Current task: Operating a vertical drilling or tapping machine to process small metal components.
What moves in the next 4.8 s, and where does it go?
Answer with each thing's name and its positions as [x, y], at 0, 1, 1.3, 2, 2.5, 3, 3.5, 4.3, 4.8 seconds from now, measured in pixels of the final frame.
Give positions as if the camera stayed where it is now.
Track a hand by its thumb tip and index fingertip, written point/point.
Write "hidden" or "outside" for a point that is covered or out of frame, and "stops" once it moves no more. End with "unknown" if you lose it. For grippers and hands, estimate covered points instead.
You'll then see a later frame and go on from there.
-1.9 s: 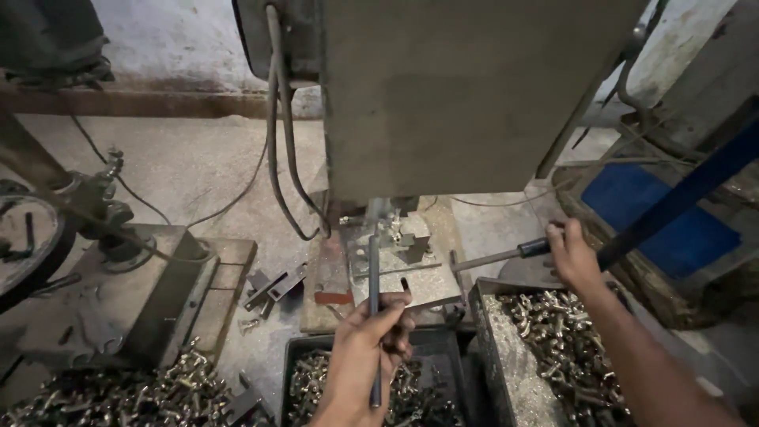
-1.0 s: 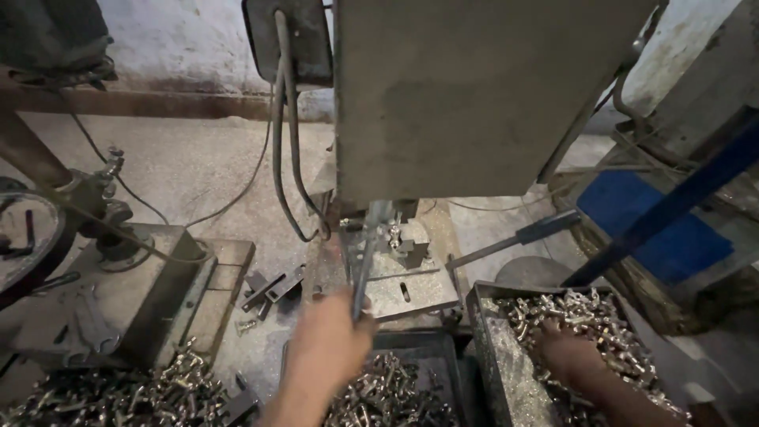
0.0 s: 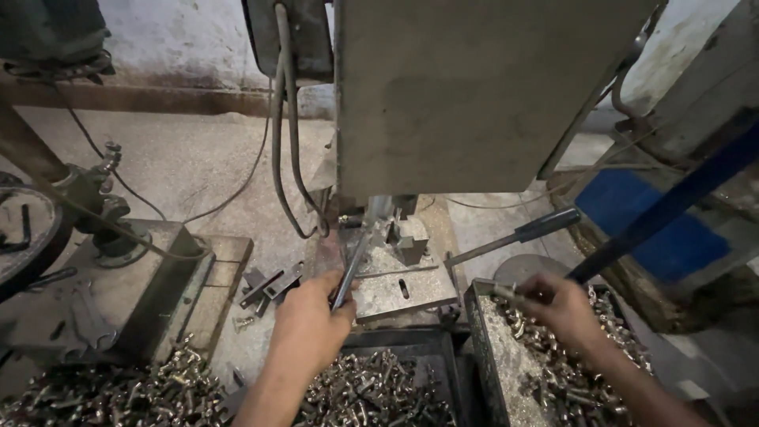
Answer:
steel clamp lever rod: [349, 278] [354, 280] [374, 316] [372, 310] [369, 292] [349, 277] [349, 276] [348, 275] [340, 274]
feed lever with black grip: [515, 237] [515, 237] [503, 239] [510, 263] [509, 234] stops
small bent metal fitting: [503, 293] [393, 226] [394, 228] [394, 228] [394, 228] [394, 228] hidden hidden hidden
left hand: [350, 307]/[348, 285] [366, 311]/[370, 296] [397, 311]/[406, 306] [395, 306]/[404, 302] [389, 319]/[391, 318] [345, 306]/[350, 290] [349, 309]/[350, 290] [350, 308]/[349, 289] [338, 308]/[341, 290]
right hand: [517, 304]/[520, 297] [398, 253]/[390, 245] [494, 210]/[504, 209] [536, 248]/[536, 248] [534, 319]/[539, 308] [523, 378]/[529, 372] [514, 290]/[508, 292] [418, 394]/[413, 387] unknown

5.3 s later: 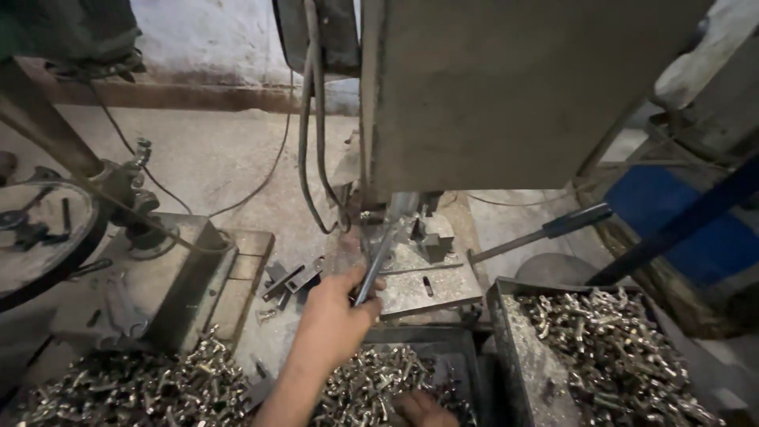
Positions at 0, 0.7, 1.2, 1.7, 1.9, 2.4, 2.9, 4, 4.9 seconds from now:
steel clamp lever rod: [375, 269] [379, 272] [411, 315] [412, 312] [411, 312] [403, 291] [377, 271] [409, 308] [407, 300]
feed lever with black grip: [542, 232] [542, 232] [549, 242] [550, 258] [546, 264] [546, 236] [546, 236] [549, 241] [551, 247]
small bent metal fitting: hidden [430, 241] [437, 225] [437, 225] [437, 225] [437, 225] [437, 225] hidden hidden
left hand: [375, 305]/[376, 288] [381, 304]/[381, 285] [434, 314]/[444, 307] [433, 309]/[439, 304] [433, 307]/[441, 302] [427, 317]/[431, 313] [377, 299]/[372, 282] [432, 303]/[438, 297] [430, 304]/[437, 298]
right hand: [401, 416]/[396, 397] [429, 258]/[440, 249] [525, 213]/[537, 195] [577, 247]/[584, 240] [574, 253]/[576, 247] [584, 320]/[575, 316] [549, 381]/[550, 379] [585, 223]/[597, 208] [625, 223]/[618, 223]

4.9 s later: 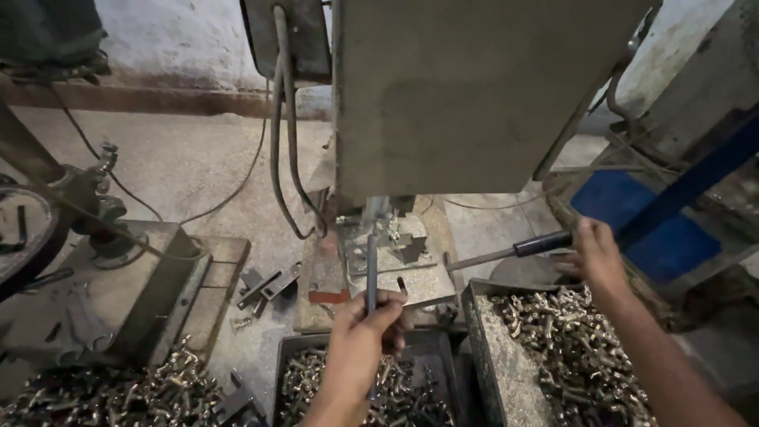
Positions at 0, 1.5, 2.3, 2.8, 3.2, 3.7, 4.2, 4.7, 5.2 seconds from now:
steel clamp lever rod: [371, 306] [347, 277] [370, 313] [373, 312] [358, 281] [345, 278] [344, 280] [354, 277] [375, 314]
feed lever with black grip: [515, 250] [508, 236] [510, 259] [517, 250] [509, 238] [509, 238] [509, 238] [509, 238] [514, 251]
small bent metal fitting: hidden hidden hidden hidden hidden hidden [509, 332] [394, 229] [388, 233]
left hand: [393, 309]/[401, 303] [356, 312]/[359, 298] [390, 306]/[397, 302] [395, 308]/[405, 302] [365, 321]/[360, 305] [347, 314]/[347, 301] [347, 315]/[346, 301] [367, 314]/[371, 306] [396, 309]/[402, 303]
right hand: [580, 226]/[574, 226] [396, 266]/[411, 262] [537, 245]/[544, 246] [574, 225]/[567, 228] [557, 378]/[558, 373] [559, 395]/[560, 390] [505, 348]/[502, 328] [393, 264]/[396, 247] [535, 231]/[549, 221]

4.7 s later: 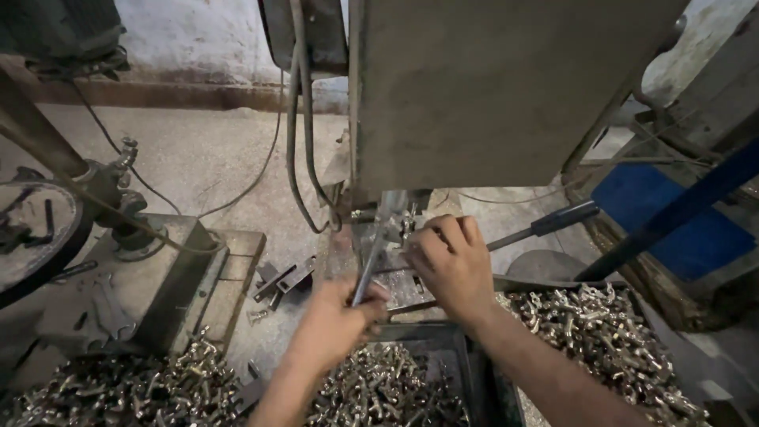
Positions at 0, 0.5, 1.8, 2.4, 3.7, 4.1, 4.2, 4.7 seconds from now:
steel clamp lever rod: [368, 273] [389, 310] [354, 273] [353, 272] [378, 292] [388, 313] stops
feed lever with black grip: [530, 231] [531, 247] [523, 230] [523, 230] [523, 230] [530, 247] [528, 246] [526, 254]
left hand: [381, 310]/[385, 302] [410, 305]/[416, 299] [357, 310]/[358, 293] [351, 303]/[354, 286] [402, 312]/[409, 309] [411, 306]/[416, 301] stops
right hand: [407, 259]/[411, 243] [552, 227]/[567, 217] [576, 405]/[571, 398] [570, 407]/[570, 402] [407, 246]/[412, 238] [554, 224]/[569, 212] [552, 231]/[566, 225] [555, 238]/[556, 234]

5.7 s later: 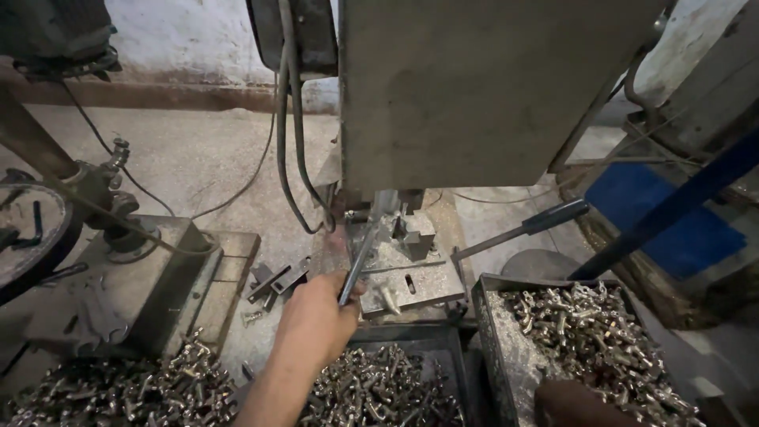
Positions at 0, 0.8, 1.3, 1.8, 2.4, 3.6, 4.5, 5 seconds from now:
steel clamp lever rod: [357, 269] [364, 270] [380, 309] [383, 305] [381, 288] [351, 265] [383, 311] [383, 307]
feed lever with black grip: [522, 229] [522, 229] [519, 229] [522, 257] [521, 231] [521, 231] [514, 235] [522, 254]
left hand: [351, 307]/[356, 291] [361, 304]/[365, 291] [404, 305]/[410, 296] [406, 300]/[410, 294] [405, 307]/[404, 297] [351, 300]/[354, 283] [405, 305]/[413, 298] [405, 299]/[411, 293]

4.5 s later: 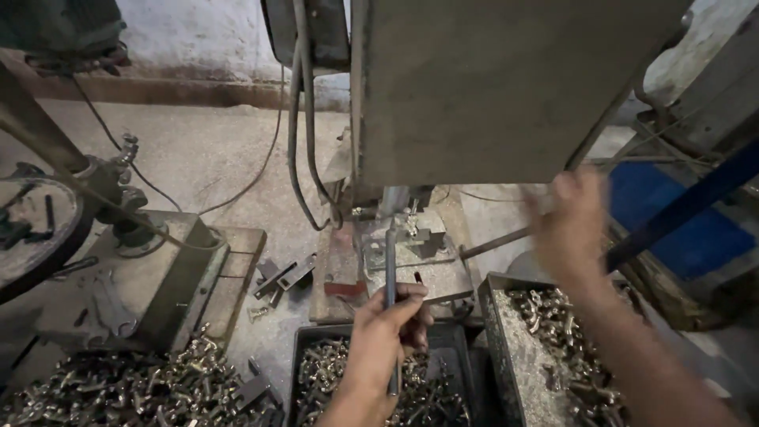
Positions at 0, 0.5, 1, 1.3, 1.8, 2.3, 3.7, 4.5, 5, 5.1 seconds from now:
steel clamp lever rod: [391, 306] [392, 303] [391, 298] [391, 284] [365, 267] [371, 264] [393, 303] [386, 274] [359, 259] [358, 260]
feed lever with black grip: [525, 231] [532, 251] [536, 241] [535, 230] [535, 230] [535, 230] [531, 256] [531, 229] stops
left hand: [414, 301]/[422, 294] [415, 295]/[420, 288] [415, 297]/[424, 290] [411, 312]/[407, 308] [365, 300]/[367, 288] [371, 298]/[372, 288] [415, 295]/[422, 291] [401, 316]/[392, 303] [358, 293]/[362, 274] [359, 294]/[362, 274]
right hand: [520, 199]/[534, 182] [566, 235]/[568, 238] [598, 216]/[592, 215] [566, 346]/[564, 336] [539, 391]/[542, 388] [528, 342]/[523, 334] [561, 240]/[561, 240] outside unknown

